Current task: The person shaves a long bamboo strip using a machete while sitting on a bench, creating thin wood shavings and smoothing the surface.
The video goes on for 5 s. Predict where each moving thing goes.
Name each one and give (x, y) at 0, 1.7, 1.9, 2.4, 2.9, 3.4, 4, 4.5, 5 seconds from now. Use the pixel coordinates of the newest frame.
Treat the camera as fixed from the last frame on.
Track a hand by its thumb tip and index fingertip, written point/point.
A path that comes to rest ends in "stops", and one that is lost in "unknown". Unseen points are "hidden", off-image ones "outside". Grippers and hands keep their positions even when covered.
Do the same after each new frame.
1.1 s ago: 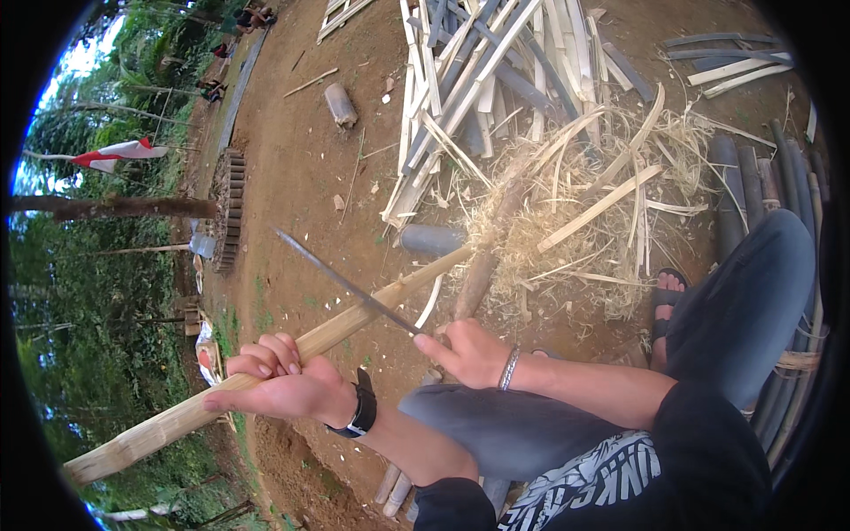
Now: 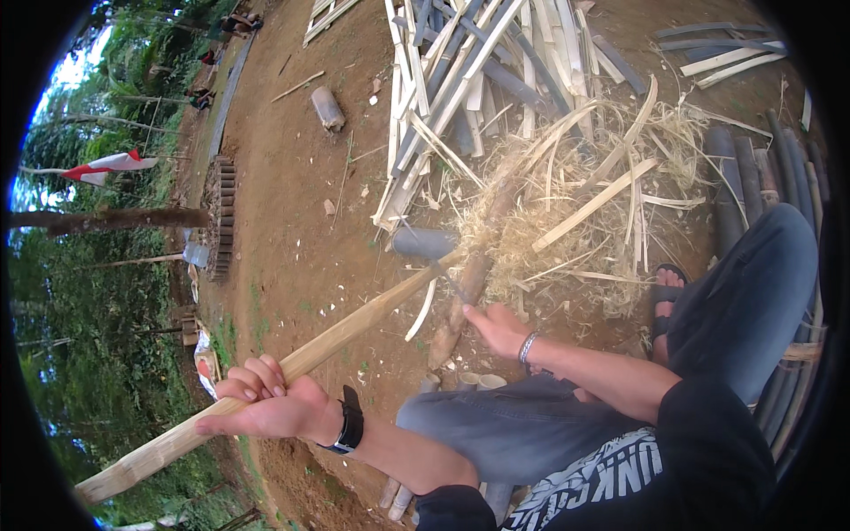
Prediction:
long bamboo strip: (311, 354) (322, 337) (320, 336) (322, 339) (321, 341) (324, 342) (331, 341) (338, 344) (345, 337)
machete: (448, 279) (417, 268) (477, 268) (462, 263) (437, 270) (428, 267) (493, 253) (471, 250) (438, 268)
right hand: (460, 313)/(489, 343) (456, 300)/(482, 331) (489, 281)/(509, 312) (488, 282)/(515, 304) (476, 292)/(510, 311) (467, 292)/(499, 313) (502, 276)/(527, 302) (487, 280)/(510, 307) (481, 292)/(507, 316)

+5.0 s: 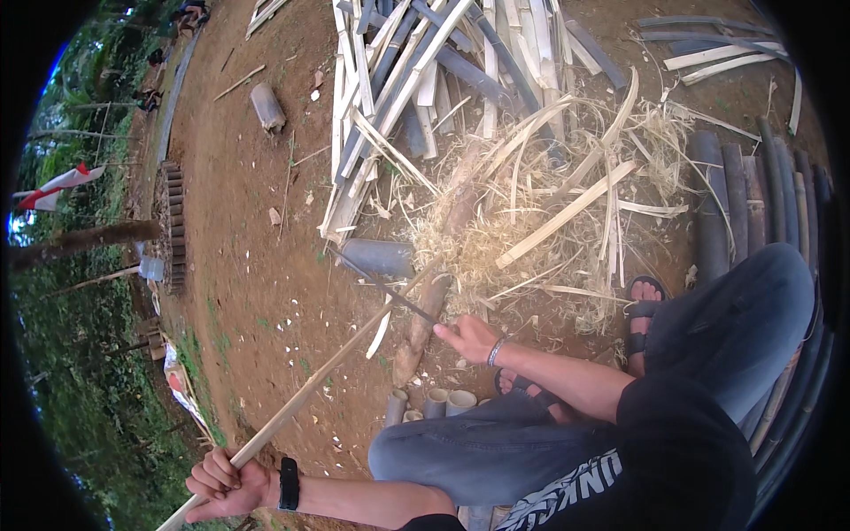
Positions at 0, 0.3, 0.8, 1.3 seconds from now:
long bamboo strip: (300, 397) (300, 393) (278, 408) (252, 437)
machete: (393, 293) (432, 283) (453, 274) (400, 277)
left hand: (187, 518)/(220, 496) (186, 515)/(218, 492) (181, 505)/(213, 483) (187, 502)/(219, 476)
right hand: (442, 318)/(473, 339) (453, 308)/(480, 332) (462, 295)/(485, 318) (498, 292)/(481, 357)

